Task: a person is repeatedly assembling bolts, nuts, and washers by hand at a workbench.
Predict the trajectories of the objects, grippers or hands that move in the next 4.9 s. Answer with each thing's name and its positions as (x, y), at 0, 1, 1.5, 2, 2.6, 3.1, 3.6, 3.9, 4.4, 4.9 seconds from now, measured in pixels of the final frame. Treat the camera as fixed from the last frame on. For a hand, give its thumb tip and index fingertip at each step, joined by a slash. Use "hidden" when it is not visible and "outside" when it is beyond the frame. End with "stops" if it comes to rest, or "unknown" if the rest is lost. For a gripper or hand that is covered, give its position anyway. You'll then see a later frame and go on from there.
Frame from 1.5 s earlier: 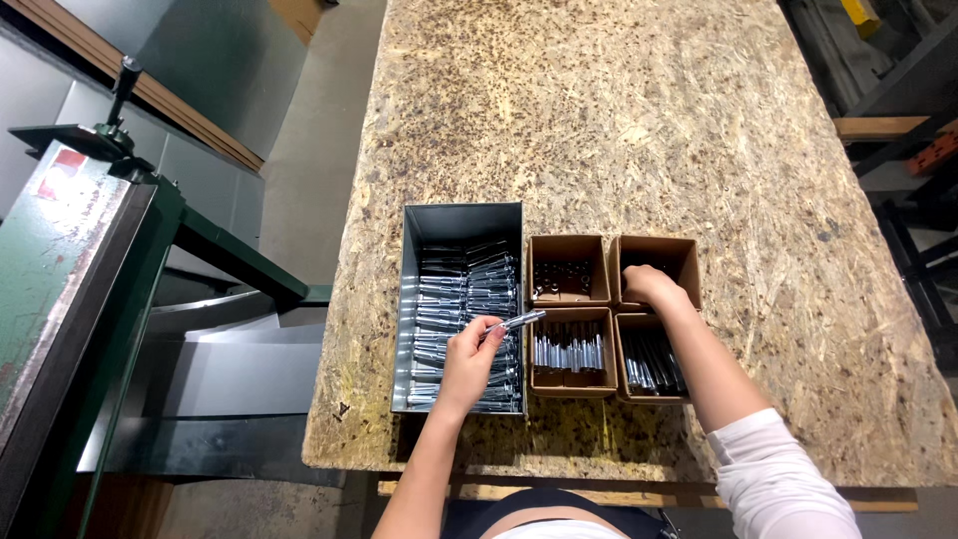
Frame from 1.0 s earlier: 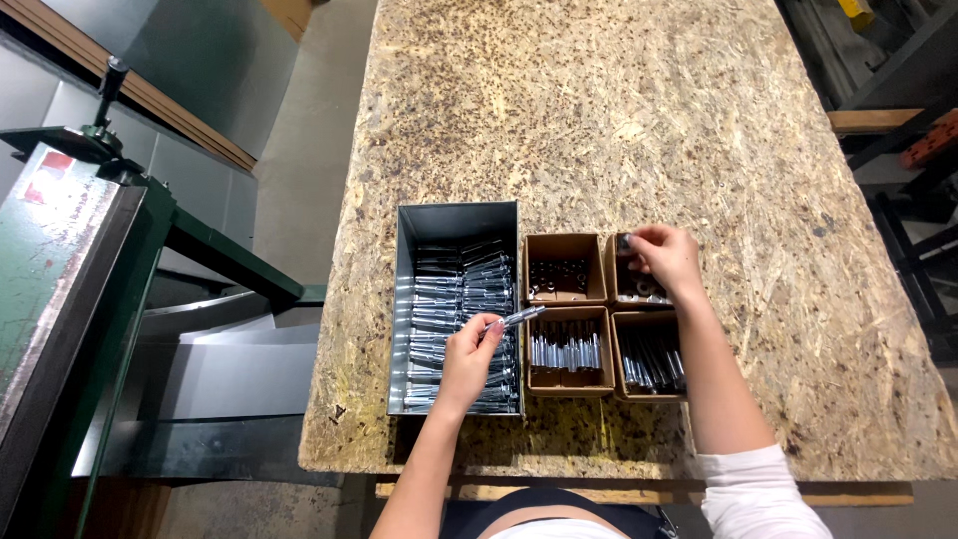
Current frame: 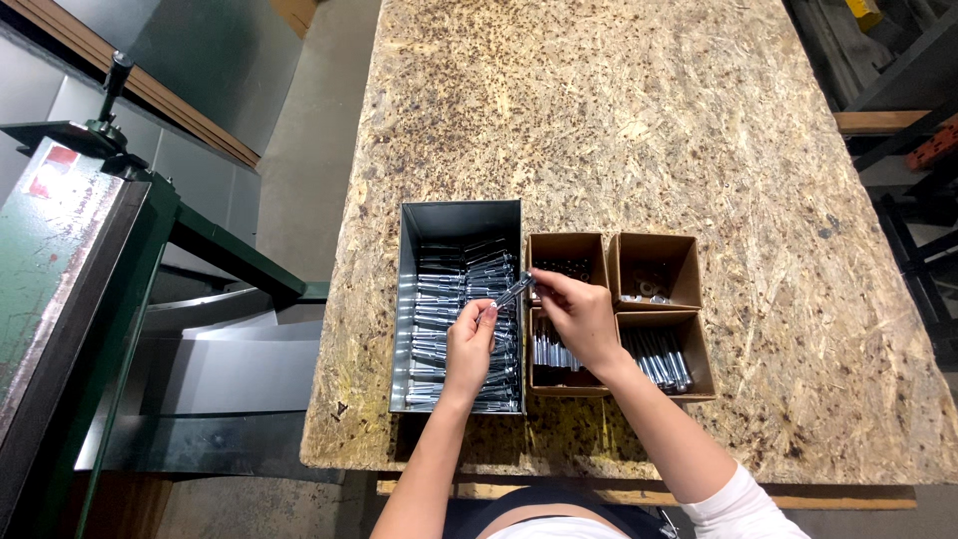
steel bolt with sleeve: (509, 295) (491, 304) (490, 304) (501, 308) (517, 314) stops
flat steel washer: (528, 279) (510, 291) (511, 291) (521, 294) (537, 304) (542, 304) stops
steel hex nut: hidden hidden hidden (553, 267) (543, 301) (548, 303) stops
left hand: (493, 308)/(504, 311) (472, 312)/(487, 315) (473, 313)/(488, 315) (480, 314)/(495, 320) (494, 320)/(510, 330) (499, 321)/(514, 327) (499, 321)/(513, 326) (496, 323)/(512, 331) (498, 319)/(511, 325) (499, 321)/(516, 331)
right hand: (546, 294)/(530, 272) (542, 285)/(541, 274) (552, 273)/(553, 269) (552, 270)/(550, 259) (549, 303)/(541, 291) (552, 307)/(544, 291) (551, 305)/(544, 295) stops

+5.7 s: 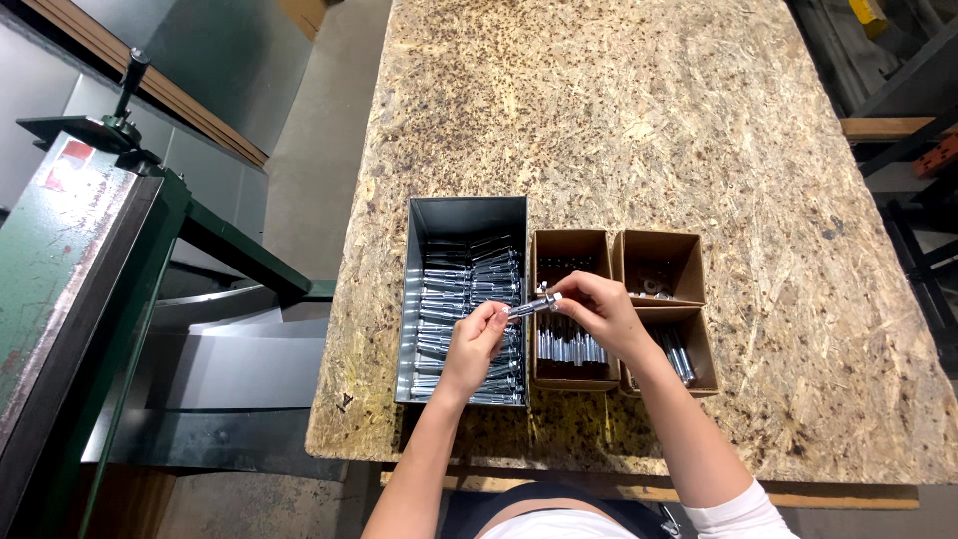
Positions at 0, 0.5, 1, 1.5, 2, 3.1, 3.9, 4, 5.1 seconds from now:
steel bolt with sleeve: (527, 308) (528, 306) (534, 305) (530, 304) (535, 307) (539, 305) (529, 313) (525, 311) (481, 303)
steel hex nut: (557, 301) (571, 285) (563, 291) (560, 292) (566, 298) (568, 296) (560, 304) (553, 308) hidden
left hand: (505, 312)/(519, 323) (503, 310)/(522, 320) (511, 309)/(527, 320) (506, 311)/(524, 317) (513, 311)/(528, 320) (515, 311)/(529, 321) (508, 315)/(520, 327) (506, 314)/(517, 319) (475, 314)/(480, 310)
right hand: (552, 300)/(552, 295) (571, 288)/(568, 270) (565, 284)/(567, 288) (565, 294)/(561, 280) (572, 281)/(569, 309) (576, 285)/(575, 309) (557, 293)/(555, 317) (548, 295)/(558, 331) (596, 279)/(586, 285)

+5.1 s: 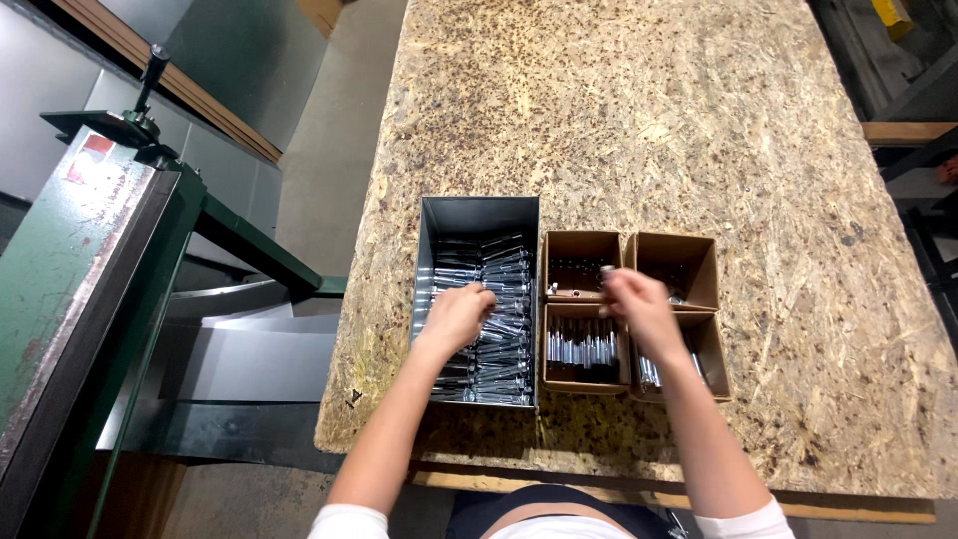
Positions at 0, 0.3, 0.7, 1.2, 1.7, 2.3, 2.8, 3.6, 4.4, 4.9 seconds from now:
steel bolt: hidden hidden hidden hidden (666, 353) (584, 303) (514, 307) (520, 318) (538, 321) (522, 320)
steel anchor sleeve: hidden hidden hidden hidden hidden hidden hidden (577, 319) (582, 308) (527, 317)
left hand: (485, 315)/(490, 310) (495, 308)/(505, 308) (506, 308)/(499, 303) (541, 324)/(537, 326) (537, 338)/(537, 343) (560, 341)/(565, 336) (485, 322)/(496, 322) (488, 325)/(501, 326) (513, 332)/(522, 329) (503, 329)/(518, 345)
right hand: (608, 282)/(598, 289) (652, 283)/(644, 303) (676, 296)/(668, 310) (648, 367)/(658, 368) (657, 369)/(678, 381) (571, 323)/(568, 316) (563, 343)/(567, 342) (576, 329)/(582, 302) (589, 313)/(594, 292) (612, 279)/(602, 262)

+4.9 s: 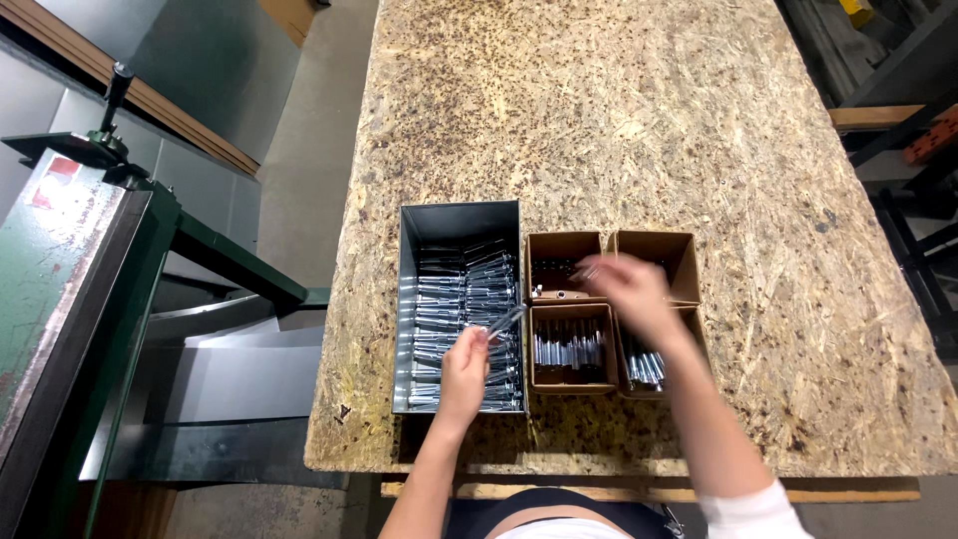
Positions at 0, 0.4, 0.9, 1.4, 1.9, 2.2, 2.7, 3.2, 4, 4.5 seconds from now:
steel bolt: (503, 323) (506, 321) (512, 324) (506, 314) (529, 308) (512, 301) (506, 299) (500, 307) (502, 308) (517, 310)
steel anchor sleeve: (507, 320) (509, 319) (515, 323) (509, 313) (529, 308) (513, 299) (508, 297) (502, 306) (504, 308) (519, 310)
flat steel washer: hidden hidden hidden (647, 247) (557, 293) (533, 284) (526, 284) (520, 293) (521, 296) (539, 300)
steel hex nut: hidden hidden hidden hidden hidden hidden hidden hidden (542, 266) (545, 298)
left hand: (484, 334)/(500, 348) (484, 337)/(494, 341) (494, 337)/(503, 342) (485, 330)/(495, 329) (512, 319)/(524, 311) (494, 315)/(507, 305) (489, 313)/(504, 301) (479, 318)/(492, 309) (481, 318)/(494, 309) (490, 317)/(507, 312)
right hand: (589, 277)/(578, 261) (618, 271)/(621, 268) (622, 268)/(629, 268) (648, 256)/(651, 257) (561, 300)/(563, 290) (544, 302)/(535, 275) (540, 305)/(526, 285) (537, 298)/(543, 284) (542, 271)/(548, 266) (545, 311)/(545, 288)

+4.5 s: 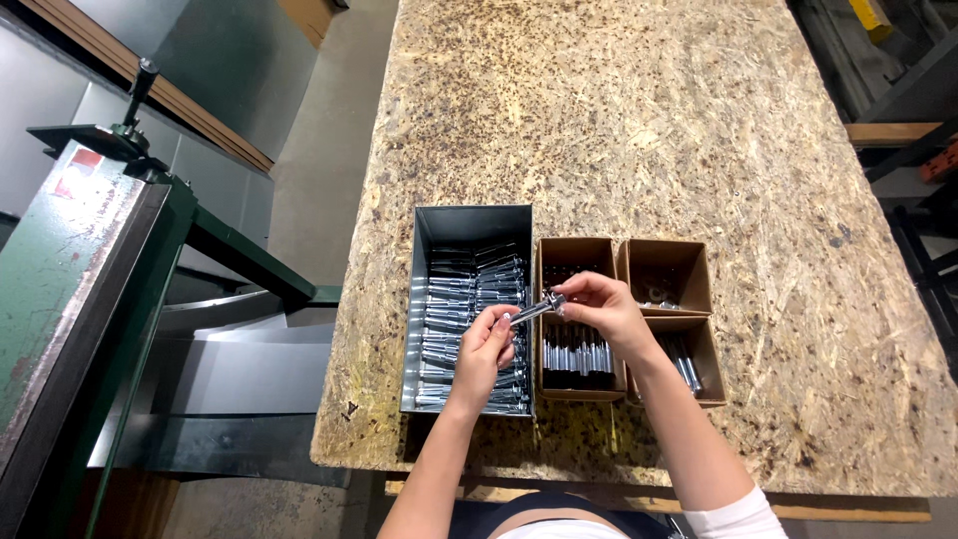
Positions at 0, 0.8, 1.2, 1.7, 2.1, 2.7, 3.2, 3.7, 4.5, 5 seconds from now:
steel bolt: (530, 311) (542, 317) (539, 316) (533, 315) (523, 319) (534, 316) (529, 313) (539, 314) (516, 313) (504, 314)
steel anchor sleeve: (531, 311) (544, 317) (543, 315) (536, 315) (524, 318) (537, 316) (532, 312) (542, 314) (519, 313) (507, 314)
right hand: (557, 313)/(558, 291) (565, 314)/(570, 311) (569, 289)/(583, 334) (561, 286)/(568, 330) (553, 314)/(547, 302) (568, 287)/(569, 328) (573, 299)/(561, 312) (571, 291)/(574, 338) (543, 299)/(552, 321) (518, 315)/(528, 330)

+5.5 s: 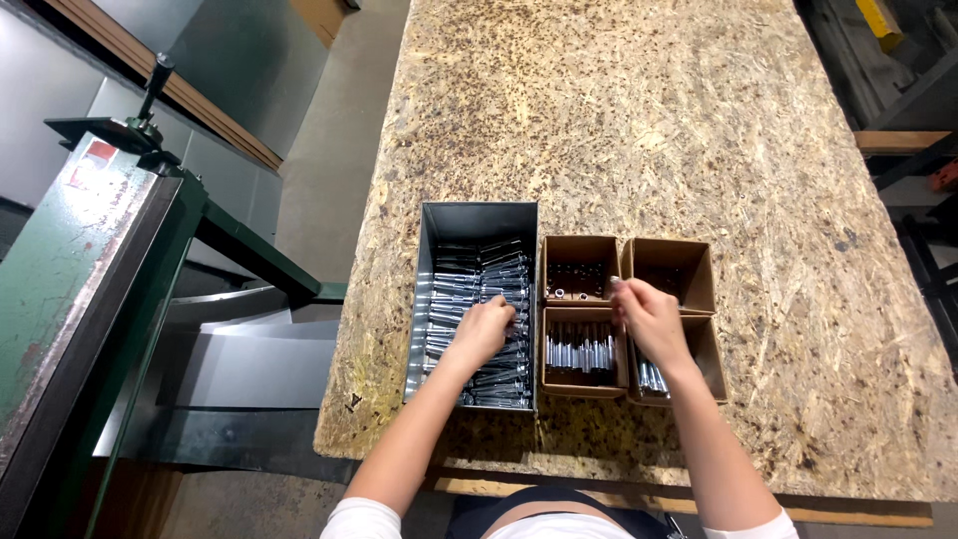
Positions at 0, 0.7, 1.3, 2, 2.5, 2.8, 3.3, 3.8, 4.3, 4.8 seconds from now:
steel bolt: hidden hidden hidden (636, 298) (516, 298) (488, 307) (495, 313) (503, 317) (524, 313) (529, 310)
left hand: (506, 331)/(509, 326) (508, 331)/(499, 318) (506, 310)/(498, 307) (570, 334)/(579, 327) (484, 302)/(489, 308) (451, 299)/(459, 304) (459, 300)/(467, 306) (470, 307)/(475, 312) (489, 306)/(495, 311) (500, 306)/(507, 309)
right hand: (615, 293)/(606, 306) (650, 350)/(652, 350) (642, 363)/(655, 362) (619, 333)/(618, 322) (548, 328)/(541, 331) (551, 337)/(563, 340) (554, 344)/(560, 357) (579, 315)/(577, 309) (596, 306)/(588, 301) (580, 308)/(576, 295)

